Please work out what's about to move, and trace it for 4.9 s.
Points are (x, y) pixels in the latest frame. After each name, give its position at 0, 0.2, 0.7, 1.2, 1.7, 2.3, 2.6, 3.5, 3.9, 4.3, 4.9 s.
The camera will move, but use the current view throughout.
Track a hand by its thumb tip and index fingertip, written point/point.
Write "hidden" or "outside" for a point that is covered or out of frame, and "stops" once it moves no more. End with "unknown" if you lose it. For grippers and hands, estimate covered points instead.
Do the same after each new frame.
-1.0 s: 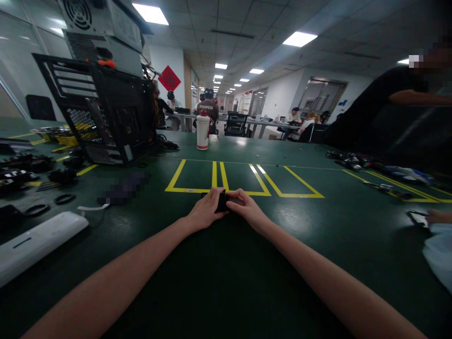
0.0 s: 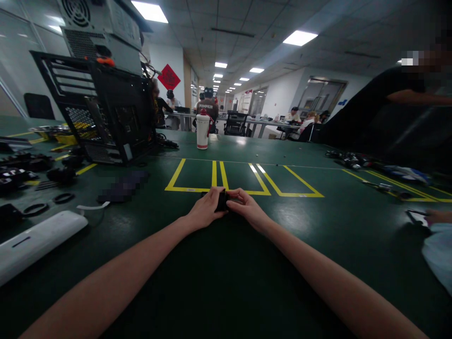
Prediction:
right hand: (229, 204)/(229, 196) (229, 202)/(227, 193) (229, 200)/(227, 193) (229, 200)/(228, 194) (229, 201)/(228, 194) (229, 201)/(227, 193) (229, 205)/(229, 195) (229, 203)/(227, 194) (230, 201)/(227, 192) (230, 203)/(230, 194) (233, 215)/(230, 204)

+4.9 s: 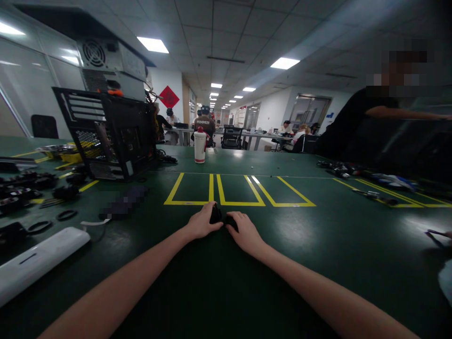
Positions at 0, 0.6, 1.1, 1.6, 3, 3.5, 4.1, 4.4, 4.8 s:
black plastic housing: (215, 215) outside hidden hidden (224, 209) stops
left hand: (222, 223)/(218, 203) outside/(189, 309) unknown
right hand: (228, 225)/(225, 215) outside unknown

